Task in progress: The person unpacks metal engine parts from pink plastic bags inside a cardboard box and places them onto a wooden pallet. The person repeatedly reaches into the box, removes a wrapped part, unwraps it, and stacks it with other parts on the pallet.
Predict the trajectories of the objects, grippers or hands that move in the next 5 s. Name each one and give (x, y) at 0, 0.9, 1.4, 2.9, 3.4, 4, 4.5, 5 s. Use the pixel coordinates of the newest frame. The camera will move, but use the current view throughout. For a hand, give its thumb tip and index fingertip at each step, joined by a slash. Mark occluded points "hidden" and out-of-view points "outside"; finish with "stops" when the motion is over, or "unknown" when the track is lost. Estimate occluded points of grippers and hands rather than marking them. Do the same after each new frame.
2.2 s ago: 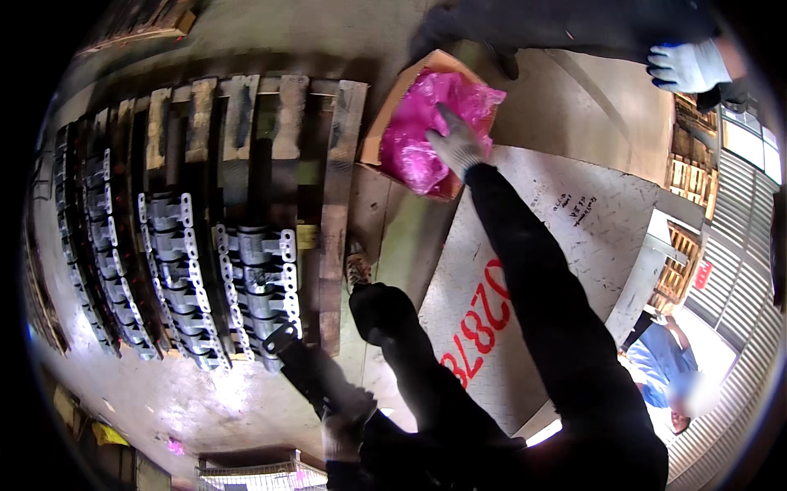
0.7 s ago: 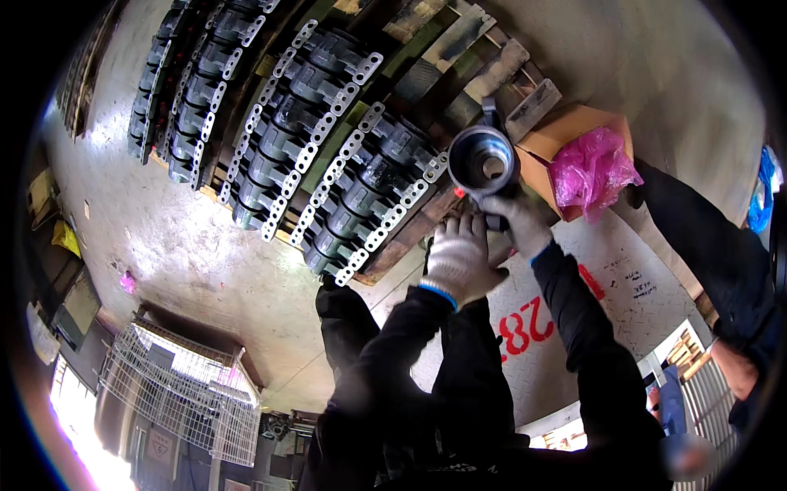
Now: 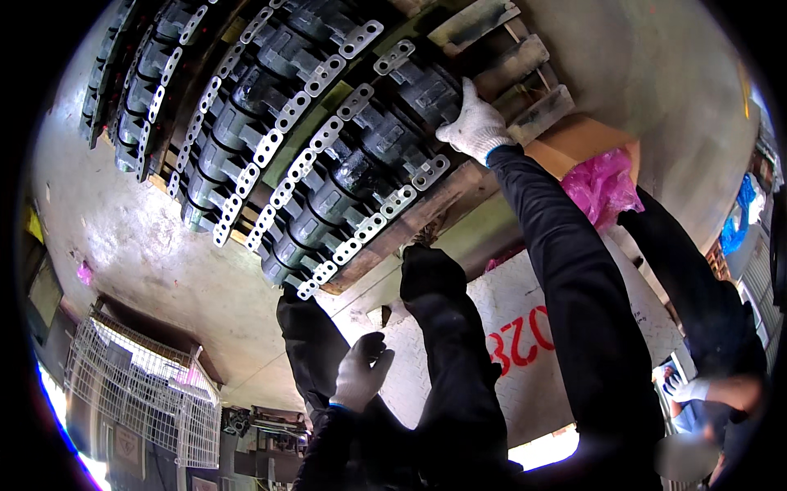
black metal engine part: (429, 93) (420, 107) (422, 108) (421, 129) stops
black metal engine part: hidden hidden hidden (502, 357) (502, 357) (502, 357) (502, 357) (480, 371)
pink plastic bag: hidden hidden hidden (502, 357) (502, 357) (502, 357) (502, 357) (476, 372)
left hand: (391, 353)/(380, 339) (406, 350)/(399, 337) (405, 349)/(398, 335) (272, 431)/(283, 428) (391, 450)/(396, 436) (452, 425)/(451, 419) (450, 433)/(451, 429) (460, 425)/(459, 419)
right hand: (446, 130)/(470, 79) (442, 142)/(466, 91) (443, 142)/(461, 92) (395, 468)/(420, 465) (401, 480)/(415, 466) (466, 375)/(478, 361) (481, 314)/(490, 302) (452, 361)/(448, 359)

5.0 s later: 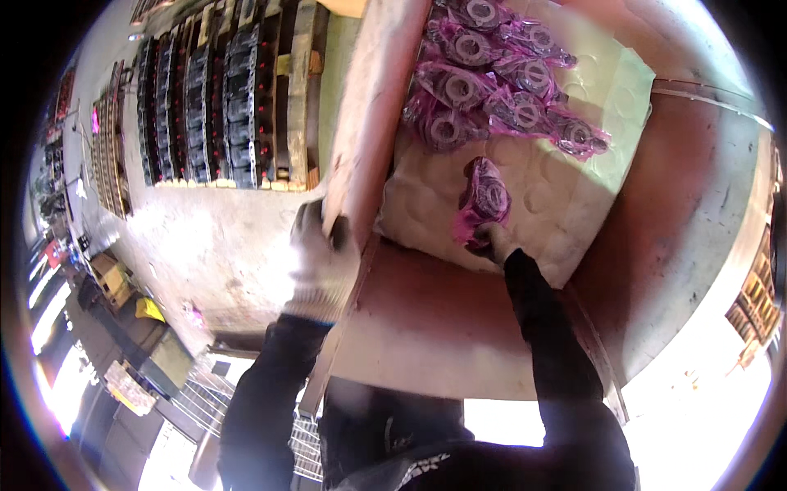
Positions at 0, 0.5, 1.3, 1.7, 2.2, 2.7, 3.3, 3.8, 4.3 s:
black metal engine part: (488, 198) (391, 486) outside (273, 468) (276, 476) (233, 463) (207, 447) (260, 479) (257, 472)
pink plastic bag: (483, 203) outside outside (292, 479) (306, 453) (205, 490) (179, 462) (268, 421) outside
left hand: (337, 218)/(323, 201) (352, 339)/(363, 261) (189, 463)/(217, 461) (158, 430)/(182, 420) (161, 419)/(188, 439) (146, 438)/(162, 433) (136, 420)/(138, 401) (151, 426)/(181, 457) (146, 429)/(163, 446)
right hand: (481, 228)/(476, 228) (451, 451)/(445, 461) outside outside (248, 418)/(212, 392) unknown

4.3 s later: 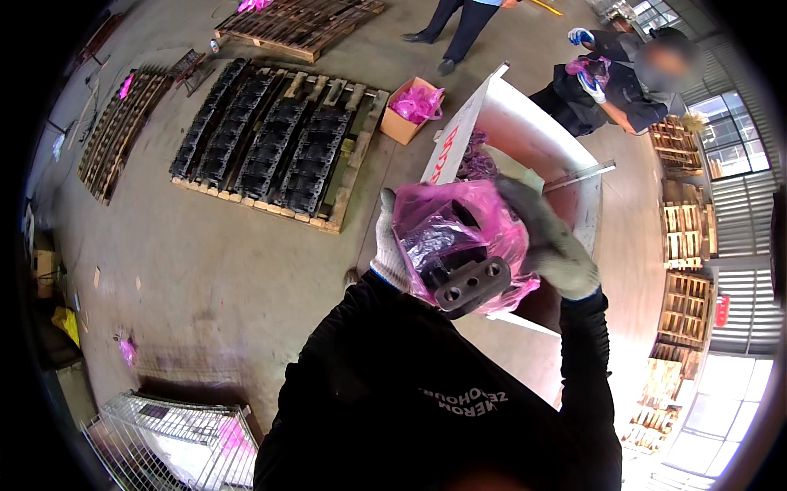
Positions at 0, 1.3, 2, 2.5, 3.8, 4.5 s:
black metal engine part: (450, 252) (448, 272) (426, 257) (441, 249) (353, 172) (340, 120)
pink plastic bag: (461, 233) (427, 235) (379, 251) (391, 234) (334, 167) (323, 129)
left hand: (379, 191)/(432, 186) (403, 216)/(430, 212) (352, 206)/(406, 202) (408, 231)/(410, 207) (315, 134)/(328, 130) (304, 99)/(312, 107)
right hand: (517, 259)/(506, 187) (409, 171)/(400, 160) (487, 222)/(486, 198) (458, 299)/(463, 215) (352, 211)/(360, 176) (347, 134)/(346, 112)

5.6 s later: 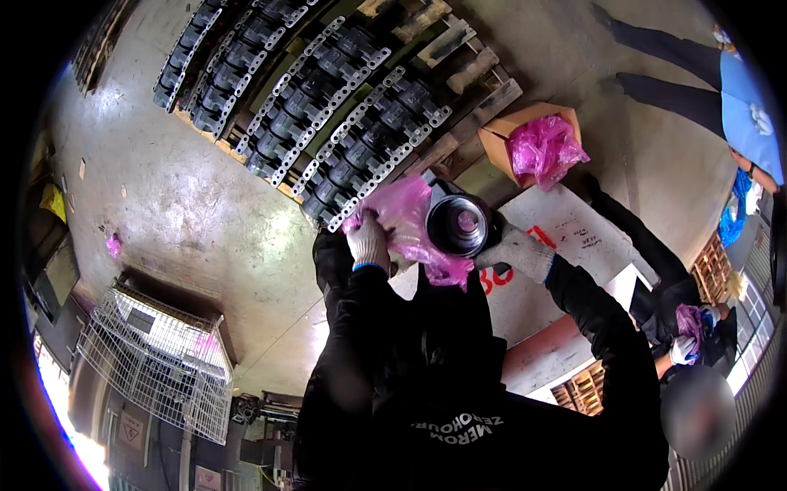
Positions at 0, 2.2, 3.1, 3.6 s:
black metal engine part: (462, 225) (433, 77) stops
pink plastic bag: (408, 223) (432, 274) (429, 278) (339, 311)
left hand: (367, 206)/(371, 210) (394, 243)/(397, 245) (383, 252)/(386, 253) (327, 282)/(338, 277)
right hand: (477, 263)/(481, 218) (446, 99)/(466, 65) (452, 115)/(478, 95) (344, 327)/(351, 282)

